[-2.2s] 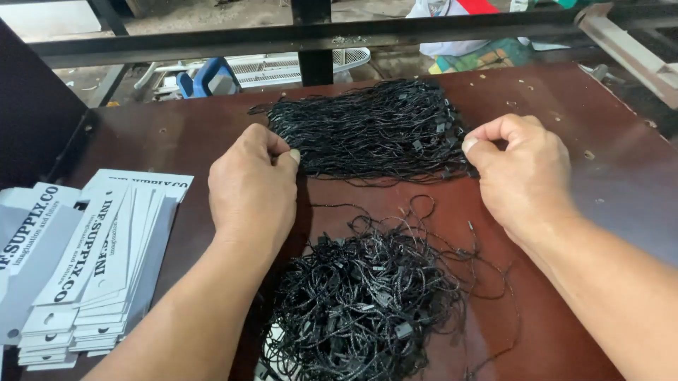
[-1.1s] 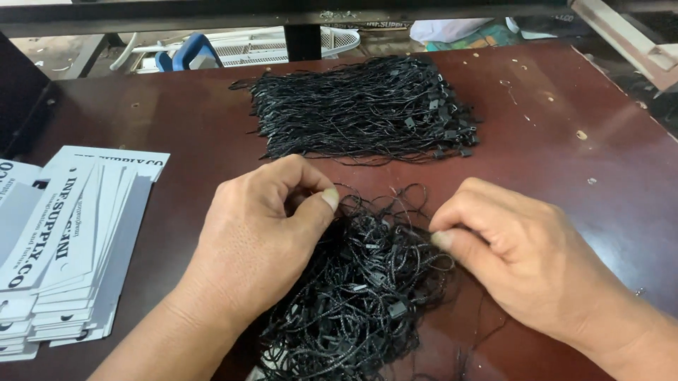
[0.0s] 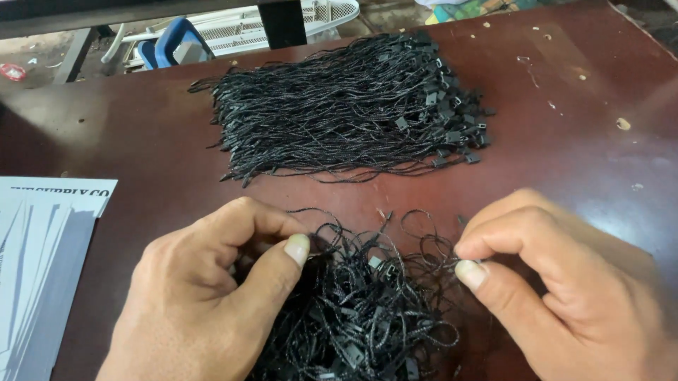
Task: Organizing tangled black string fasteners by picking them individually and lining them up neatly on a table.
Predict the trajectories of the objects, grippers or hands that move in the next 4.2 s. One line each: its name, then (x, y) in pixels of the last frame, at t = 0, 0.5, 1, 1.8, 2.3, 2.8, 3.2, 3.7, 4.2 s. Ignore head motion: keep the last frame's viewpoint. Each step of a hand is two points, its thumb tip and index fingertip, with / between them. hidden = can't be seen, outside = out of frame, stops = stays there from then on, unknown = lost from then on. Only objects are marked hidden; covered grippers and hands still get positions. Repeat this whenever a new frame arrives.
tangled pile of black string fasteners: (355, 312) (388, 297) (426, 331) (335, 336) (335, 336) (335, 336) (335, 336) (335, 336) (341, 338)
black string fastener: (387, 257) (420, 241) (459, 221) (359, 139) (353, 127) (360, 138) (354, 137) (348, 135) hidden
left hand: (299, 237)/(308, 247) (388, 293)/(369, 205) (416, 271)/(411, 282) (202, 165)/(214, 196) (223, 141)/(234, 154) (227, 154)/(239, 163) (223, 153)/(234, 166) (218, 148)/(230, 160) (290, 233)/(298, 260)

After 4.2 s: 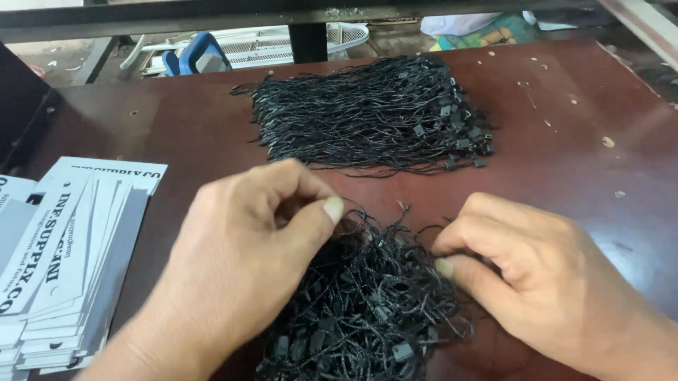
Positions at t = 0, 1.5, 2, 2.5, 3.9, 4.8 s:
tangled pile of black string fasteners: (360, 305) (388, 313) (367, 315) (379, 338) (356, 344) (356, 344)
black string fastener: hidden hidden hidden (397, 242) (407, 231) (468, 198)
left hand: (329, 203)/(333, 227) (371, 259)/(360, 258) (314, 237)/(320, 238) (377, 245)/(381, 239) (325, 242)/(352, 221) (365, 253)/(351, 299)
right hand: (441, 257)/(444, 259) (482, 240)/(477, 240) (474, 243)/(472, 254) (412, 248)/(409, 232) (455, 208)/(458, 196) (569, 139)/(574, 133)

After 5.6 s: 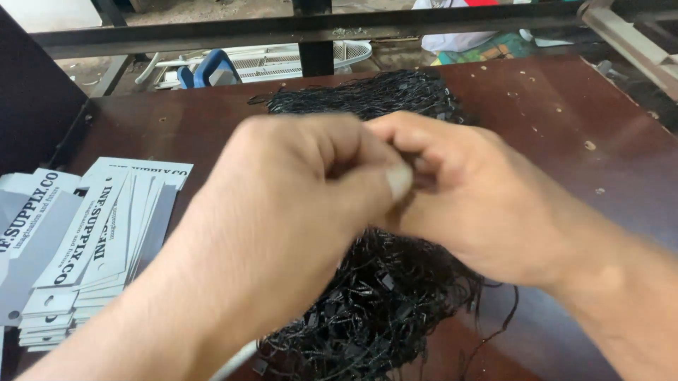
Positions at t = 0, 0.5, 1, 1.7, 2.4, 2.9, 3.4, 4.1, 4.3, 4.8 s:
black string fastener: (411, 180) (362, 177) (352, 134) (397, 211) (373, 157) (377, 157) hidden hidden hidden hidden
left hand: (381, 173)/(387, 203) (352, 168)/(353, 182) (273, 141)/(278, 163) (302, 233)/(295, 253) (282, 156)/(281, 165) (282, 157)/(280, 164) (283, 165)/(284, 166) (375, 229)/(360, 235) (367, 242)/(355, 246) (349, 219)/(338, 221)
right hand: (369, 207)/(368, 178) (375, 193)/(344, 138) (432, 144)/(417, 154) (491, 188)/(479, 197) (463, 143)/(462, 147) (475, 140)/(468, 142) (441, 172)/(426, 168) (439, 227)/(447, 236) (457, 208)/(463, 216) (459, 221)/(462, 221)

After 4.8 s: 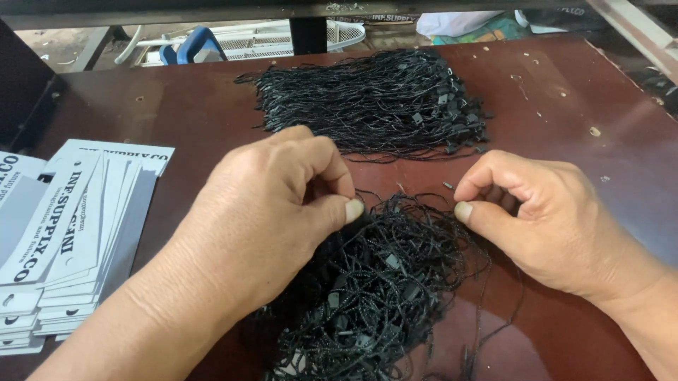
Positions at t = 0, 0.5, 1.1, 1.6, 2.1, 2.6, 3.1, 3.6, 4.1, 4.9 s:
tangled pile of black string fasteners: (369, 288) (370, 289) (362, 295) (390, 298) (351, 290) (351, 290) (351, 290) (351, 290) (351, 290) (371, 294)
black string fastener: hidden hidden (376, 202) (431, 172) (441, 175) (386, 165) (375, 162) (374, 153) hidden hidden
left hand: (349, 208)/(337, 210) (369, 198)/(370, 199) (357, 189)/(355, 183) (422, 208)/(416, 238) (371, 241)/(358, 270) (279, 189)/(278, 208) (277, 170)/(275, 179) (280, 151)/(273, 159) (271, 139)/(270, 140) (380, 210)/(377, 233)
right hand: (463, 210)/(466, 210) (453, 196)/(442, 178) (393, 200)/(403, 204) (463, 134)/(481, 134) (534, 114)/(542, 99) (499, 151)/(504, 144) (471, 149)/(470, 159) (464, 141)/(469, 143) (483, 152)/(481, 153) (447, 217)/(448, 212)

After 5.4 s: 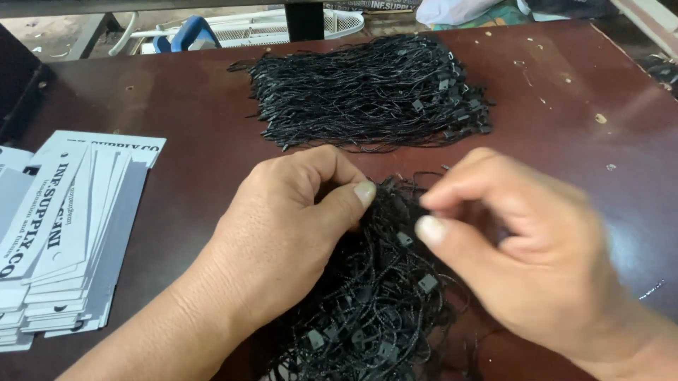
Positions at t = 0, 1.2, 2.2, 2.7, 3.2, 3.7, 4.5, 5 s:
tangled pile of black string fasteners: (366, 291) (391, 302) (399, 324) (361, 281) (361, 281) (361, 281) (372, 285) (366, 282)
black string fastener: hidden (422, 214) (469, 160) (389, 149) (376, 157) (377, 145) hidden hidden
left hand: (365, 190)/(361, 218) (419, 220)/(382, 263) (462, 220)/(445, 258) (270, 165)/(286, 195) (275, 164)/(272, 177) (286, 143)/(271, 157) (373, 238)/(363, 222) (341, 222)/(357, 215)
right hand: (423, 229)/(427, 226) (437, 222)/(426, 204) (498, 102)/(505, 87) (498, 125)/(502, 122) (478, 146)/(477, 154) (465, 132)/(475, 145) (448, 184)/(439, 179) (459, 176)/(458, 188)

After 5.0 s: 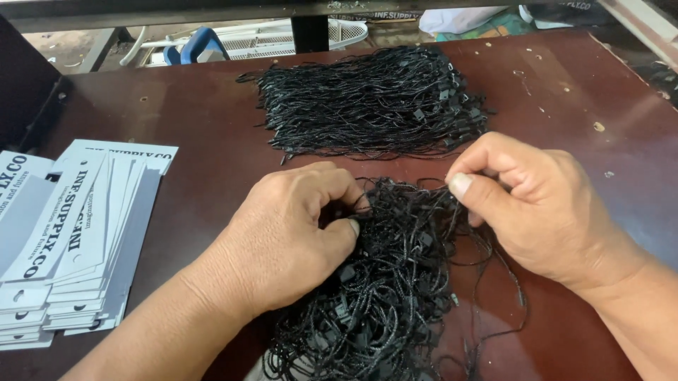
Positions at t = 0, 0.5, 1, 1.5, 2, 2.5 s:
left hand: (344, 225)/(360, 218) (382, 216)/(391, 213) (373, 209)/(383, 205) (388, 203)/(384, 218) (378, 201)/(376, 216) (351, 181)/(358, 167)
right hand: (459, 180)/(458, 192) (400, 230)/(408, 217) (424, 208)/(432, 205) (424, 211)/(425, 194) (422, 209)/(434, 211) (438, 184)/(426, 179)

